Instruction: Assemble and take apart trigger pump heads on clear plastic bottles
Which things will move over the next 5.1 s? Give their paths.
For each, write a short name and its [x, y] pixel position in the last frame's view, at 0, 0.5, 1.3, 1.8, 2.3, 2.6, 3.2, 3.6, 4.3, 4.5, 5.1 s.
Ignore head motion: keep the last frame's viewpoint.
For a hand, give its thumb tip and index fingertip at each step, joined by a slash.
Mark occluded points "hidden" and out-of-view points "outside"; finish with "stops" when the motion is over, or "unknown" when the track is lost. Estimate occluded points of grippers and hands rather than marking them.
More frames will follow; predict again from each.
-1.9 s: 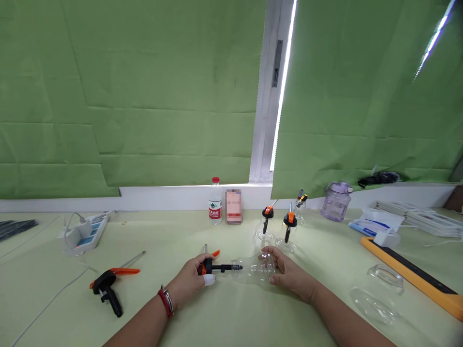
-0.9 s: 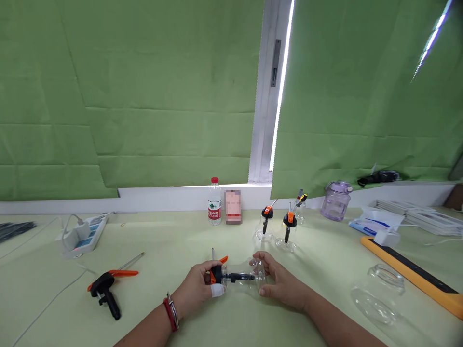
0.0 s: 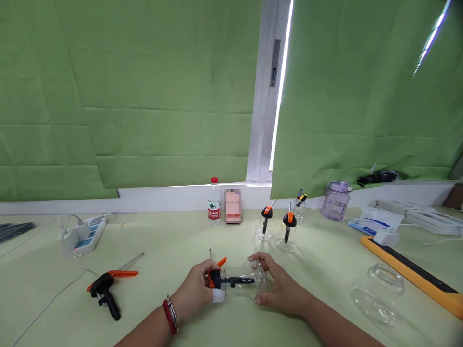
black and orange trigger pump head: [218, 279] [218, 278] [219, 282] [217, 281] [218, 284] [219, 286] [220, 290] [218, 287] stops
clear plastic bottle: [247, 279] [247, 279] [249, 282] [248, 285] [249, 288] [249, 288] [250, 294] [248, 290] [244, 283] [244, 284] [246, 287]
left hand: [227, 297]/[221, 278] [228, 296]/[220, 279] [234, 297]/[229, 275] [231, 302]/[229, 271] [232, 308]/[228, 275] [232, 309]/[227, 278] [230, 315]/[230, 280] [230, 313]/[231, 278] [231, 303]/[227, 268] [231, 305]/[227, 268] [235, 311]/[230, 273]
right hand: [257, 304]/[253, 260] [258, 302]/[253, 262] [258, 295]/[254, 265] [256, 307]/[254, 264] [256, 311]/[254, 266] [257, 309]/[255, 272] [255, 282]/[253, 277] [255, 282]/[249, 270] [261, 290]/[250, 259] [261, 290]/[251, 261] [260, 277]/[253, 274]

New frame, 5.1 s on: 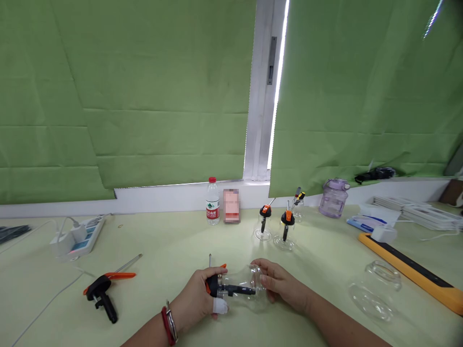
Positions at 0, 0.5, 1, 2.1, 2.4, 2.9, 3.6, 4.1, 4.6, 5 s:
black and orange trigger pump head: [216, 285] [218, 288] [214, 281] [215, 283] [213, 282] [210, 277] [211, 280] stops
left hand: [235, 311]/[229, 273] [234, 314]/[231, 273] [230, 304]/[227, 269] [219, 261]/[223, 259] [217, 258]/[221, 258] [213, 254]/[220, 267] [214, 255]/[222, 267] [215, 257]/[221, 263] [216, 260]/[220, 263] [216, 259]/[220, 274]
right hand: [259, 276]/[252, 273] [262, 259]/[253, 285] [259, 280]/[250, 255] [259, 286]/[250, 264] [258, 301]/[250, 262] [256, 309]/[249, 276] [257, 307]/[250, 276] [257, 321]/[250, 266] [257, 278]/[246, 261] [255, 295]/[249, 257]

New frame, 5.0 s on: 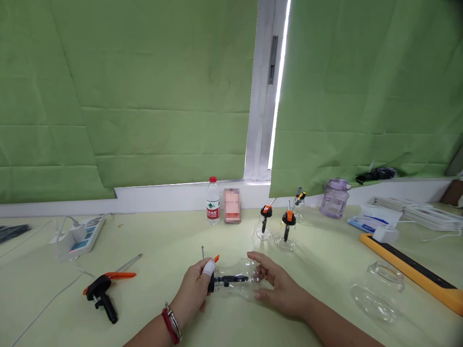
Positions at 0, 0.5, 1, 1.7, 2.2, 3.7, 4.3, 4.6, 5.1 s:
left hand: [216, 259]/[220, 275] [216, 261]/[221, 265] [217, 260]/[221, 264] [217, 261]/[220, 262] [216, 261]/[221, 272] [216, 260]/[221, 267] [217, 260]/[223, 272] [217, 260]/[221, 275] [217, 260]/[223, 270]
right hand: [256, 295]/[249, 257] [258, 270]/[250, 264] [257, 272]/[249, 262] [258, 275]/[248, 261] [258, 280]/[249, 260] [259, 286]/[250, 266] [259, 286]/[248, 264] [258, 277]/[247, 274] [259, 287]/[245, 269]

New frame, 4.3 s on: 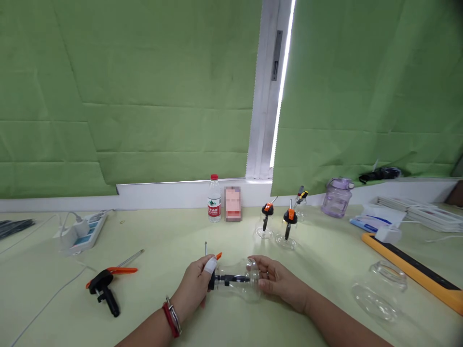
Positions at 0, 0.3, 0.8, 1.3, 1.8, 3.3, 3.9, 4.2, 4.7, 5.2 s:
left hand: [217, 257]/[223, 269] [218, 257]/[222, 272] [218, 257]/[223, 267] [214, 253]/[220, 268] [215, 254]/[221, 268] [217, 257]/[223, 257] [215, 254]/[222, 261] [215, 255]/[221, 257] [216, 252]/[222, 265] [216, 256]/[222, 257]
right hand: [260, 283]/[249, 261] [258, 275]/[247, 271] [259, 284]/[246, 266] [257, 296]/[251, 251] [259, 290]/[249, 254] [262, 274]/[247, 259] [261, 286]/[250, 251] [261, 278]/[246, 257] [260, 295]/[251, 250] [262, 280]/[246, 257]

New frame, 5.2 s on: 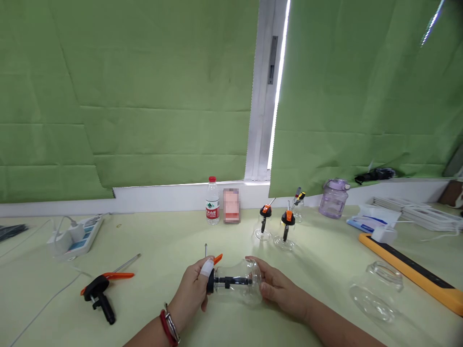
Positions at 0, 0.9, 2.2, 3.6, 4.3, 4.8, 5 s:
black and orange trigger pump head: [213, 280] [213, 279] [216, 283] [280, 239] [281, 231] stops
clear plastic bottle: [241, 281] [241, 280] [243, 288] [276, 259] [278, 253] stops
black and orange trigger pump head: [99, 289] [99, 289] [99, 289] [99, 289] [99, 289] [98, 288] [115, 290]
left hand: [214, 259]/[221, 260] [214, 257]/[222, 264] [216, 262]/[220, 261] [177, 259]/[176, 250] unknown
right hand: [261, 283]/[245, 260] [261, 299]/[249, 254] [259, 314]/[246, 264] [274, 276]/[283, 255] [276, 263]/[283, 244] [297, 247]/[307, 249] [341, 240]/[352, 236]

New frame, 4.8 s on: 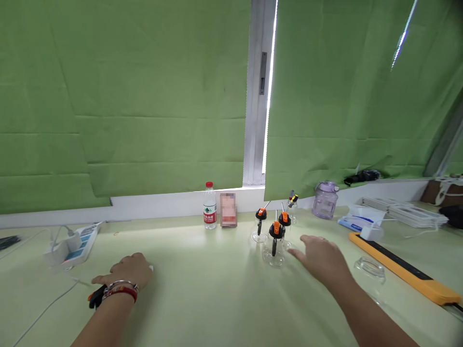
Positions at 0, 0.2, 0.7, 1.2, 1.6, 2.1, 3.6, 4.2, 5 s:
black and orange trigger pump head: [97, 297] [115, 297] [158, 298] [188, 298] [199, 293] [205, 287] [207, 284] [205, 274] [202, 271]
clear plastic bottle: [367, 278] [367, 278] [318, 292] [256, 286] [244, 271] [246, 272] [245, 265] [247, 262] [242, 271]
right hand: [293, 248]/[302, 250] [333, 240]/[343, 236] [306, 277]/[315, 251] [251, 314]/[251, 261] [243, 300]/[241, 257] [251, 307]/[243, 259] [258, 287]/[254, 252] [261, 283]/[257, 249] [263, 264]/[258, 248]

